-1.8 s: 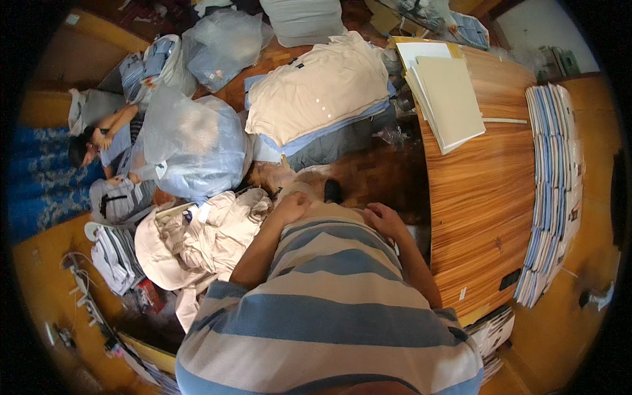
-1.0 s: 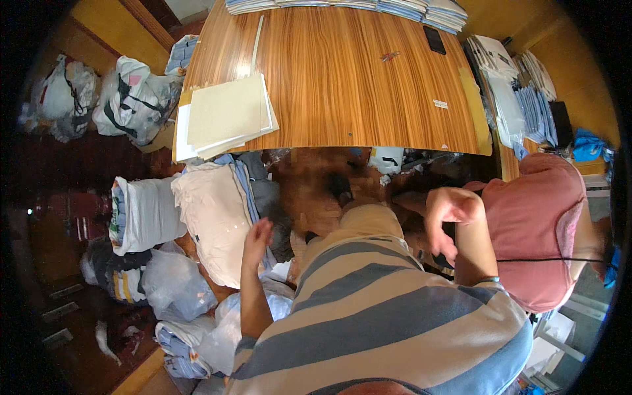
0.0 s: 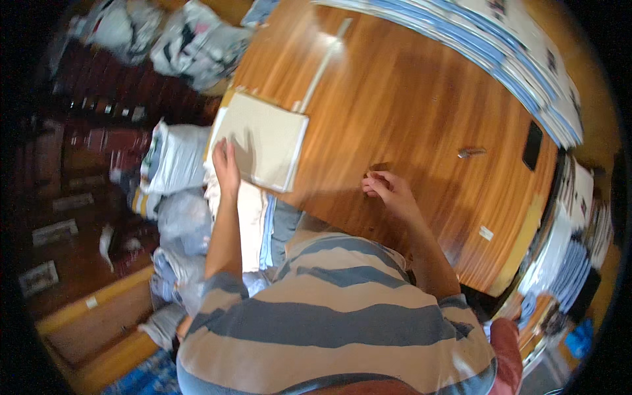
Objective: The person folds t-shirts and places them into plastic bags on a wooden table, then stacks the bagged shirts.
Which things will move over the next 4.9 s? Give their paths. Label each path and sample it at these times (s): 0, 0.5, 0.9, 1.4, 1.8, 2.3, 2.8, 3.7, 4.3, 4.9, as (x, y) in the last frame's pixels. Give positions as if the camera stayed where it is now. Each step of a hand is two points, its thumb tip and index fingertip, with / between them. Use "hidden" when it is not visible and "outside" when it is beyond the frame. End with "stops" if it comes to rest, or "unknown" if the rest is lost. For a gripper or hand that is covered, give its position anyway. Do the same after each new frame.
stack of cardboard sheets: (261, 141) (255, 138) (250, 145) (280, 147) (279, 150) (276, 157) (286, 141) (261, 147) (241, 146) (241, 146)
left hand: (236, 147)/(223, 139) (227, 140)/(217, 140) (222, 157)/(212, 142) (243, 162)/(235, 138) (237, 174)/(225, 127) (231, 155)/(236, 141) (245, 141)/(239, 137) (225, 141)/(214, 132) (319, 190)/(308, 160) (360, 191)/(349, 170)
right hand: (370, 179)/(367, 176) (274, 151)/(284, 152) (278, 151)/(290, 146) (299, 158)/(311, 142) (302, 173)/(313, 149) (308, 162)/(315, 155) (315, 146)/(323, 150) (306, 158)/(321, 166) (468, 166)/(471, 155) (528, 186)/(528, 186)

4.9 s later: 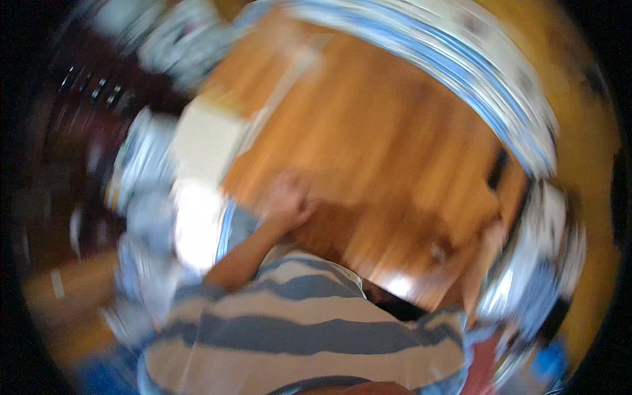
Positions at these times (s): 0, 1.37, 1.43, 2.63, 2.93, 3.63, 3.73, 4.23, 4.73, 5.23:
cream t-shirt: (197, 222) (171, 235) (152, 244) (143, 309) (194, 342) (411, 86) (394, 121) (365, 192) (360, 197) (362, 198)
left hand: (314, 202)/(307, 181) (163, 298)/(150, 292) (149, 297)/(133, 288) (122, 335)/(117, 330) (119, 315)/(120, 306) (183, 101)/(190, 74) (210, 143)/(224, 120) (274, 203)/(276, 178) (291, 153)/(292, 143) (303, 160)/(304, 138)
right hand: (490, 218)/(491, 219) (164, 233)/(162, 228) (155, 264)/(151, 260) (148, 252)/(136, 252) (304, 393)/(304, 382) (541, 248)/(548, 238) (493, 253)/(501, 244) (403, 310)/(407, 299) (429, 210)/(441, 204) (443, 197)/(458, 189)

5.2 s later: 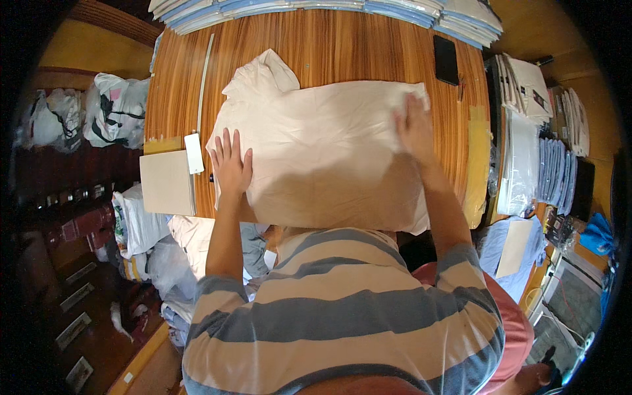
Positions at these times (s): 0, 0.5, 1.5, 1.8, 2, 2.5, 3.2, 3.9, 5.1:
cream t-shirt: (321, 153) (332, 146) (306, 143) stops
small thread snips: (460, 91) (460, 91) hidden hidden hidden hidden (478, 100) (332, 96) (227, 165)
left hand: (250, 150)/(240, 131) (266, 90)/(262, 70) (243, 219)/(226, 201) (228, 243)/(211, 230) (212, 249)/(197, 240) (227, 171)/(224, 163) (216, 174)/(214, 174) (225, 169)/(224, 167) (216, 171)/(216, 169)
right hand: (401, 111)/(414, 95) (400, 90)/(417, 71) (291, 181)/(286, 164) (191, 209)/(177, 189) (193, 211)/(180, 194) (386, 139)/(388, 138) (476, 100)/(476, 97) (338, 102)/(341, 97) (241, 168)/(234, 158)

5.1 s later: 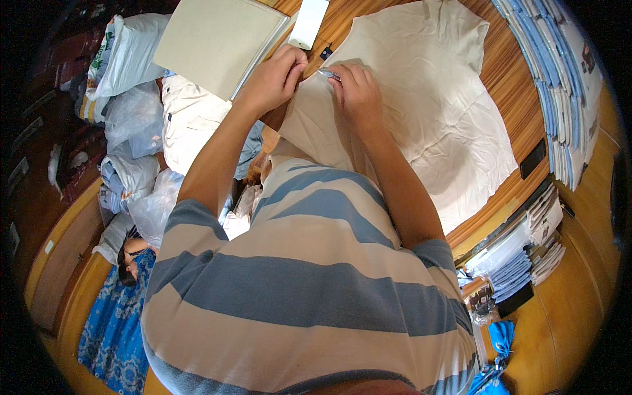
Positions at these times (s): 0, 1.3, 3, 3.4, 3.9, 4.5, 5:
cream t-shirt: (410, 114) (410, 114) (410, 114) (424, 141) stops
small thread snips: (330, 75) (388, 100) (506, 192) stops
single cardboard sheet: hidden hidden hidden hidden hidden (212, 34) (345, 157)
left hand: (301, 66)/(301, 62) (304, 62)/(302, 57) (376, 44)/(384, 16) (368, 36)/(381, 10) (313, 115)/(317, 85) (185, 149)/(207, 128) (294, 118)/(311, 111)
right hand: (331, 83)/(334, 69) (383, 101)/(389, 88) (505, 188)/(510, 192) (483, 161)/(503, 159) (424, 181)/(440, 169) (229, 92)/(223, 72) (394, 212)/(447, 186)

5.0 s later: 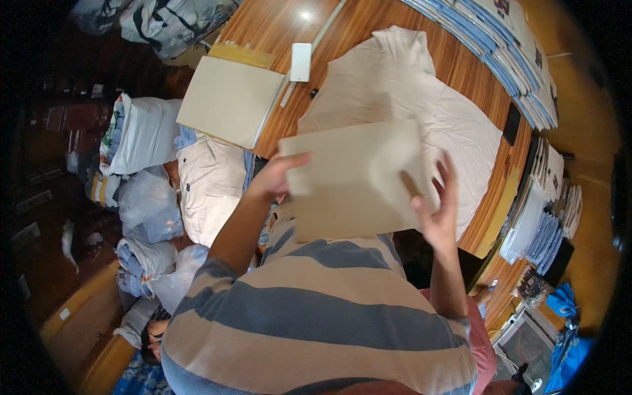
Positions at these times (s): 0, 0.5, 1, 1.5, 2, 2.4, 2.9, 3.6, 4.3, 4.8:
cream t-shirt: (415, 107) (415, 107) (415, 107) (415, 107) (415, 107) (414, 150) (419, 133) (426, 123) (409, 107) (417, 119)
single cardboard sheet: (355, 180) (450, 182) (369, 123) (362, 118) (357, 119) stops
left hand: (305, 154)/(317, 149) (328, 85)/(332, 60) (307, 113)/(325, 71) (314, 122)/(334, 80) (293, 202)/(290, 193) (286, 185)/(282, 176) (317, 85)/(309, 83) (394, 115)/(403, 100) (313, 132)/(303, 101) (308, 121)/(314, 97)
right hand: (411, 196)/(444, 158) (465, 211)/(467, 206) (400, 148)/(399, 142) (389, 146)/(391, 144) (437, 251)/(437, 244) (439, 252)/(436, 247) (483, 195)/(474, 191) (428, 166)/(433, 152) (336, 110)/(327, 97) (460, 170)/(476, 159)

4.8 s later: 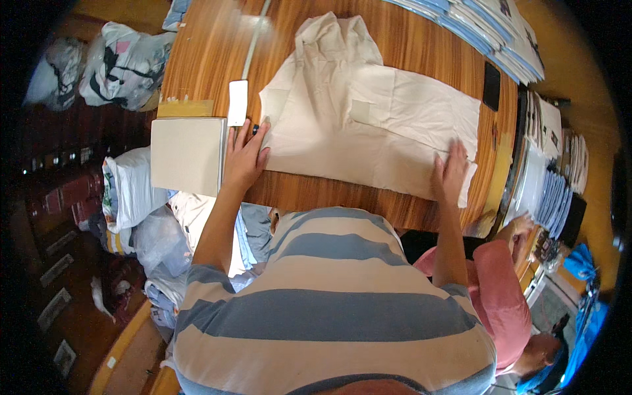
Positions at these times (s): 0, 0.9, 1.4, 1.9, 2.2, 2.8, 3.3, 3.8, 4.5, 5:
cream t-shirt: (367, 126) (382, 140) (355, 130) (361, 134) (375, 143) (382, 156) (366, 151) (365, 165) (355, 186) (375, 186)
left hand: (267, 149)/(265, 125) (336, 161)/(356, 147) (276, 163)/(270, 129) (269, 160)/(266, 122) (260, 164)/(275, 128) (252, 179)/(269, 154) (294, 91)/(276, 101) (261, 156)/(264, 143) (259, 159)/(265, 123) (310, 189)/(304, 162)
right hand: (439, 157)/(456, 141) (465, 176)/(473, 178) (366, 31)/(377, 36) (429, 88)/(431, 81) (423, 177)/(425, 172) (440, 214)/(455, 201) (458, 145)/(462, 140) (456, 169)/(459, 162) (316, 275)/(305, 269) (448, 198)/(451, 192)

